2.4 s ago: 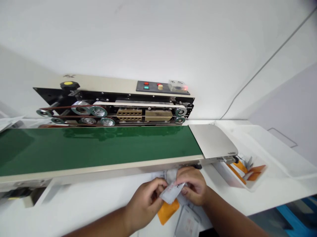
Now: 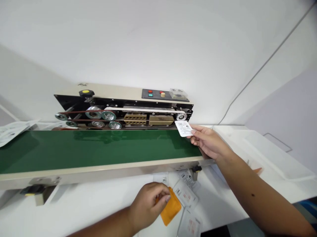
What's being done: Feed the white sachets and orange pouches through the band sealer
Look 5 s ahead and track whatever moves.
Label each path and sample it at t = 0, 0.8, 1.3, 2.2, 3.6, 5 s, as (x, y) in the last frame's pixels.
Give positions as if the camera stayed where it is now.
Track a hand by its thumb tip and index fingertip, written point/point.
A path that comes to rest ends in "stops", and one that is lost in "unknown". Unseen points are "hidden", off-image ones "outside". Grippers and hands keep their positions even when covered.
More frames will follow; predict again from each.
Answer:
white printed sachet: (184, 128) (190, 125) (177, 128) (177, 128) (177, 128) hidden
white printed sachet: (161, 179) (161, 179) (161, 179) (169, 181) (166, 187) (168, 183)
left hand: (168, 195)/(168, 200) (167, 193)/(165, 201) (166, 193)/(166, 199) (164, 193)/(171, 177) (165, 187)/(168, 186) (163, 187)/(165, 188)
right hand: (191, 132)/(187, 127) (193, 130)/(190, 127) (188, 129)/(191, 119) (178, 197)/(168, 192) unknown

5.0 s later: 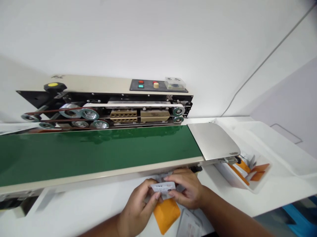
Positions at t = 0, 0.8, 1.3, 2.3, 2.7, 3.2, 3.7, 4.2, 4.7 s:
white printed sachet: (163, 188) (168, 204) (169, 208) (182, 126) (165, 128) stops
white printed sachet: (170, 181) (170, 181) (170, 181) (170, 181) (170, 181) (167, 191) (162, 191) (165, 195) (164, 198)
left hand: (159, 193)/(161, 193) (161, 202)/(166, 182) (163, 202)/(160, 199) (164, 210)/(166, 203) (167, 213)/(173, 191) (167, 201)/(172, 188) (155, 195)/(161, 190) (157, 197)/(159, 189) (157, 191)/(154, 193)
right hand: (171, 195)/(165, 182) (169, 198)/(169, 200) (174, 201)/(177, 204) (189, 129)/(185, 121) (198, 146)/(193, 139) (172, 193)/(162, 190) (163, 195)/(158, 184) (166, 192)/(162, 183) (166, 195)/(158, 190)

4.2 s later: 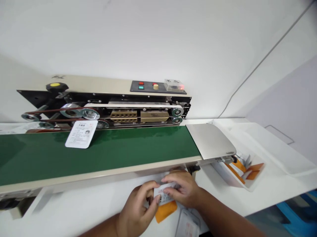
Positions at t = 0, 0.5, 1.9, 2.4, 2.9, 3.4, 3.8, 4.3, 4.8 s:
white printed sachet: (164, 194) (163, 197) (176, 131) (182, 125) (9, 136) stops
orange pouch: (166, 210) (166, 210) (166, 210) (166, 210) (165, 208) (165, 213) (168, 208) (161, 191) (158, 191)
left hand: (156, 196)/(158, 188) (156, 191)/(153, 193) (160, 201)/(163, 206) (161, 203)/(164, 208) (167, 217)/(172, 207) (168, 217)/(179, 205) (161, 215)/(175, 210) (159, 193)/(165, 194) (153, 194)/(157, 191)
right hand: (165, 190)/(161, 182) (165, 194)/(157, 189) (182, 137)/(179, 130) (187, 130)/(185, 125) (188, 139)/(186, 134) (176, 188)/(167, 186) (167, 192)/(157, 192) (170, 195)/(167, 191) (164, 195)/(163, 195)

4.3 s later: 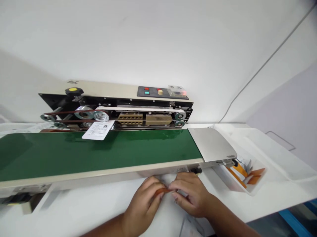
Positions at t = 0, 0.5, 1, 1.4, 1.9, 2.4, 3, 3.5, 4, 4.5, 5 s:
orange pouch: (164, 191) (161, 191) (171, 194) (170, 196) (170, 207) (167, 187) (167, 189) (172, 198) (168, 189) (171, 188) (199, 125)
left hand: (162, 193)/(168, 195) (157, 194)/(160, 191) (161, 201)/(162, 183) (162, 197)/(162, 188) (166, 206)/(168, 197) (161, 190)/(163, 185) (156, 183)/(159, 178) (163, 195)/(165, 182) (159, 187)/(159, 183) (163, 194)/(159, 194) (167, 204)/(166, 202)
right hand: (174, 195)/(170, 191) (167, 195)/(166, 195) (176, 184)/(171, 186) (174, 186)/(170, 187) (169, 189)/(169, 194) (176, 182)/(172, 179) (175, 186)/(169, 170) (174, 187)/(167, 184) (176, 181)/(174, 178) (174, 191)/(171, 188) (203, 131)/(201, 128)

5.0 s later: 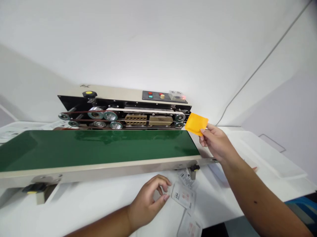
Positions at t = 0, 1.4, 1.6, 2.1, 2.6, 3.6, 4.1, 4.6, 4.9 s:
orange pouch: (196, 124) (19, 132) stops
white sachet with red print: (182, 196) (182, 196) (171, 193) (169, 195) (166, 183) (169, 186) (171, 192) (194, 152) (196, 126)
left hand: (168, 194)/(168, 193) (167, 190)/(166, 194) (167, 189)/(166, 194) (167, 191)/(166, 195) (166, 190)/(167, 184) (166, 192)/(165, 185) (165, 189)/(161, 183) (167, 193)/(166, 183) (167, 195)/(167, 188)
right hand: (200, 130)/(198, 128) (180, 197)/(169, 180) (174, 202)/(163, 182) (161, 212)/(157, 184) (170, 189)/(162, 185) (173, 188)/(170, 179) (175, 186)/(171, 185) (204, 149)/(203, 150) (202, 131)/(203, 130)

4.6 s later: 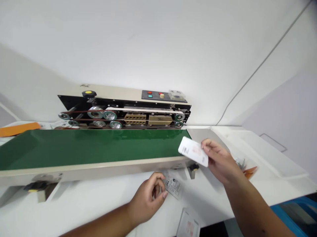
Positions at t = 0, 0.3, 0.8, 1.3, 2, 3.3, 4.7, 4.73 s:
white sachet with red print: (193, 151) (195, 126) (185, 122) (175, 125) (183, 128) (83, 132) stops
white sachet with red print: (173, 186) (173, 186) (173, 186) (173, 186) (173, 186) (171, 185) (173, 194) (173, 194)
left hand: (166, 193)/(165, 182) (166, 194)/(166, 187) (165, 196)/(167, 193) (165, 196)/(167, 194) (164, 195)/(166, 197) (164, 191)/(165, 196) (167, 193)/(172, 193) (167, 193)/(171, 193)
right hand: (203, 149)/(202, 150) (201, 131)/(203, 130) (186, 132)/(188, 131) (177, 133)/(178, 133) (187, 136)/(189, 136) (174, 200)/(169, 175) (176, 195)/(171, 190) (176, 195)/(170, 190)

